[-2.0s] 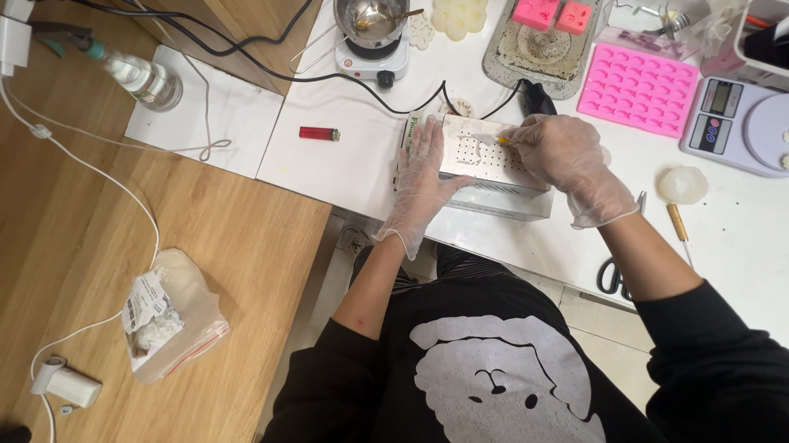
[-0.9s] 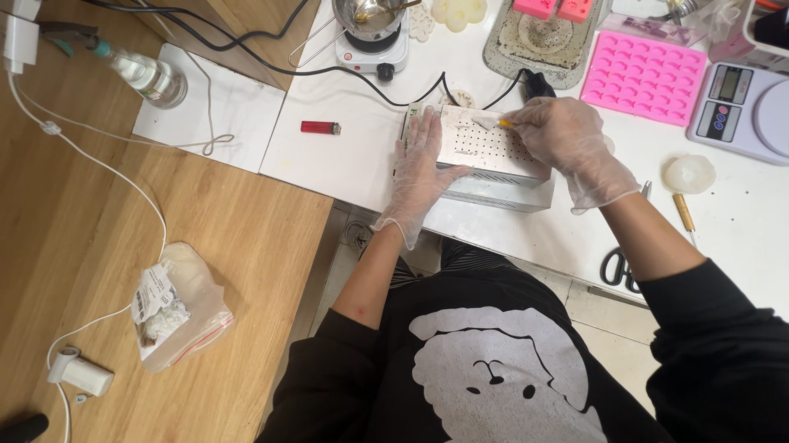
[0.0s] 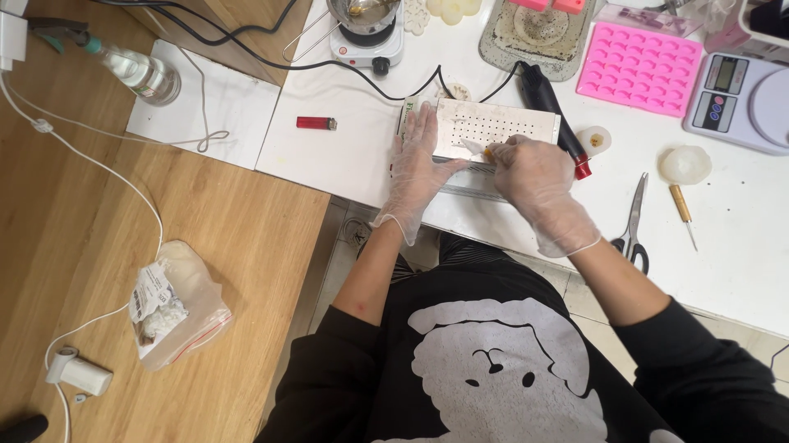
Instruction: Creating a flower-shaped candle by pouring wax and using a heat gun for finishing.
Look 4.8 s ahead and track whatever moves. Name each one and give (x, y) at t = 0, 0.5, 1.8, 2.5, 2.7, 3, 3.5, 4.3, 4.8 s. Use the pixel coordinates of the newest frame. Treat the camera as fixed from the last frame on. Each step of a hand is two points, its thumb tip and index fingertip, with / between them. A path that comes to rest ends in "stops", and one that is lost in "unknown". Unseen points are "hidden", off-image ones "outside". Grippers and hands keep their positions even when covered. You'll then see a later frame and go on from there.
yellow-handled scraper knife: (488, 153) (473, 155) (498, 133) (511, 169) (498, 173) (499, 178) (511, 168) (453, 102) outside
left hand: (469, 166)/(428, 106) (464, 166)/(431, 106) (462, 168)/(434, 114) (468, 165)/(430, 115) (469, 164)/(430, 116) (467, 166)/(427, 118) (462, 171)/(427, 121) (431, 101)/(432, 88) (322, 18)/outside
right hand: (494, 158)/(493, 153) (483, 159)/(478, 155) (508, 143)/(500, 138) (523, 181)/(516, 169) (512, 184)/(502, 174) (511, 185)/(503, 178) (523, 176)/(516, 167) (463, 114)/(459, 108) outside

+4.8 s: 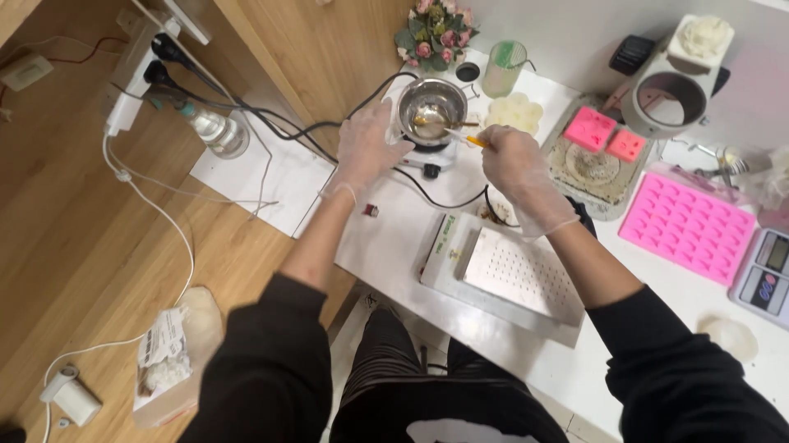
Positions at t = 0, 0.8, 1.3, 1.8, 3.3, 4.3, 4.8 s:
yellow-handled scraper knife: (476, 141) (474, 136) (480, 135) (487, 136) (468, 123) (502, 110) (593, 220)
left hand: (410, 149)/(387, 103) (410, 153)/(390, 150) (409, 152)/(391, 149) (409, 153)/(391, 149) (408, 155)/(391, 152) (412, 152)/(393, 152) (422, 159)/(388, 131)
right hand: (493, 148)/(483, 142) (478, 142)/(474, 138) (485, 143)/(482, 138) (495, 141)/(486, 137) (467, 117)/(454, 116) (506, 110)/(498, 107) (589, 236)/(598, 219)

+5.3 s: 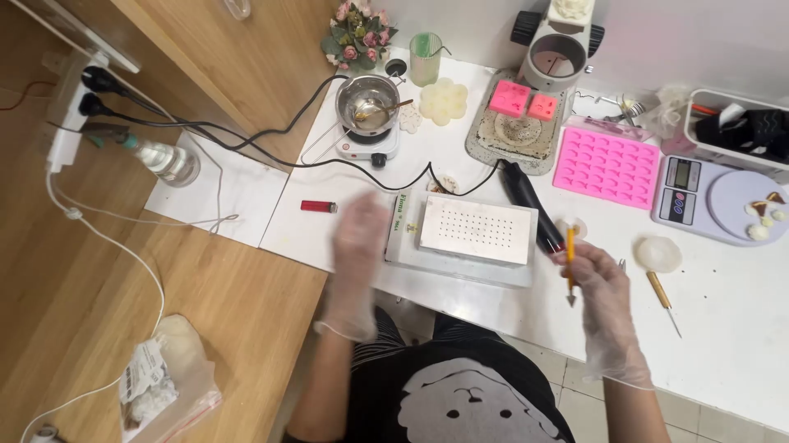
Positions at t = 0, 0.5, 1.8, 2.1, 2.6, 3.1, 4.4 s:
yellow-handled scraper knife: (570, 255) (496, 256) (582, 276) (582, 276) (582, 276) (582, 276) hidden
small steel melting pot: (367, 105) (367, 105) (361, 84) (372, 43) (430, 191) (440, 211) (439, 205)
gold spoon: (385, 110) (385, 110) (385, 110) (385, 110) (449, 176) (495, 161) (486, 182)
left hand: (391, 212)/(383, 193) (529, 280)/(529, 271) (340, 126)/(334, 128) (356, 101)/(344, 105) (412, 253)/(396, 264) (422, 285)/(402, 286) (417, 281)/(398, 286)
right hand: (572, 259)/(567, 249) (524, 290)/(524, 270) (602, 266)/(610, 261) (594, 224)/(600, 215) (498, 156)/(493, 147) (513, 196)/(498, 188) (504, 225)/(494, 213)

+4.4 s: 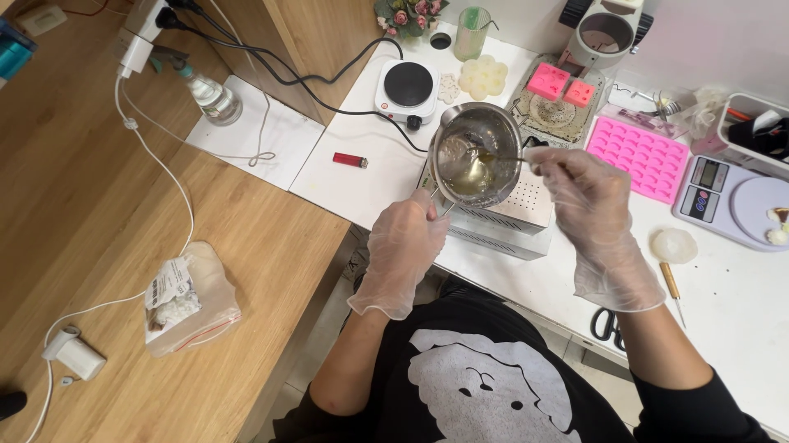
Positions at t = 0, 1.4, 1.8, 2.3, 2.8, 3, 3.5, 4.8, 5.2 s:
gold spoon: (515, 159) (523, 164) (514, 183) (531, 161) (512, 179) (538, 165) (507, 180) (534, 143) (534, 165)
right hand: (540, 167)/(531, 157) (560, 165)/(551, 158) (563, 162)/(550, 161) (569, 153)/(557, 150) (550, 173)/(539, 169) (569, 164)/(560, 156) (560, 175)/(546, 171) (560, 157)/(556, 148) (547, 175)/(540, 165)

